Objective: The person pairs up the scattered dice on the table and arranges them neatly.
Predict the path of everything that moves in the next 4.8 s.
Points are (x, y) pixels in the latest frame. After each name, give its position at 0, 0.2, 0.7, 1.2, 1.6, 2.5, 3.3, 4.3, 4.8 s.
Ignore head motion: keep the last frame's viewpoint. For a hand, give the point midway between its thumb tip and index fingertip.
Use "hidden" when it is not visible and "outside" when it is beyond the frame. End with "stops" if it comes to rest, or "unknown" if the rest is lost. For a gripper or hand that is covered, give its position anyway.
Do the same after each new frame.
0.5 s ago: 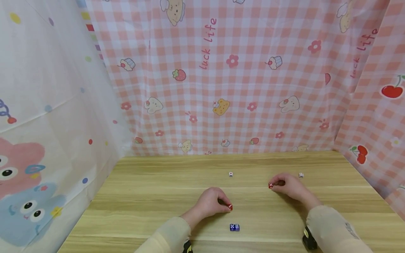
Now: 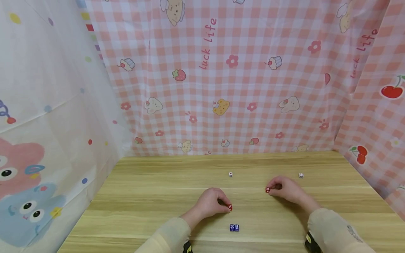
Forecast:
red die: (268, 190) (266, 191) (260, 196) (253, 201) (247, 204) (236, 207) stops
right hand: (263, 188) (261, 191) (256, 195) (249, 199) (244, 201) (234, 204) stops

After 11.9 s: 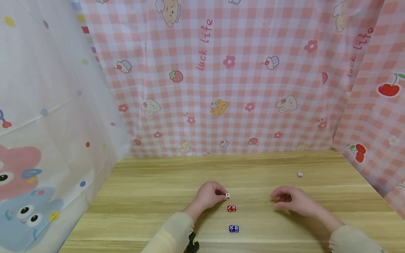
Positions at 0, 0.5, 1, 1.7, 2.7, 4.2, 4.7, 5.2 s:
white die: (300, 174) (300, 174) (300, 174) (300, 174) (300, 174) (300, 175) (298, 176) (288, 178)
right hand: (268, 198) (283, 192) (293, 185) (299, 175) (296, 172) (295, 172) (293, 173) (283, 175)

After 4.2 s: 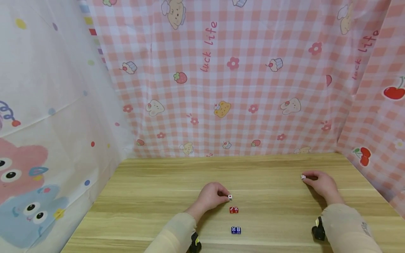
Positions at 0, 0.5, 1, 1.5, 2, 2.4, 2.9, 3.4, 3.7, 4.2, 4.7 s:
white die: (303, 177) (302, 178) (292, 180) (274, 183) (266, 185) (259, 187) (253, 190) (245, 193) (240, 195) (235, 197) (235, 197)
right hand: (298, 174) (297, 176) (286, 178) (270, 181) (262, 183) (255, 186) (249, 189) (242, 191) (238, 193) (233, 194) (232, 194)

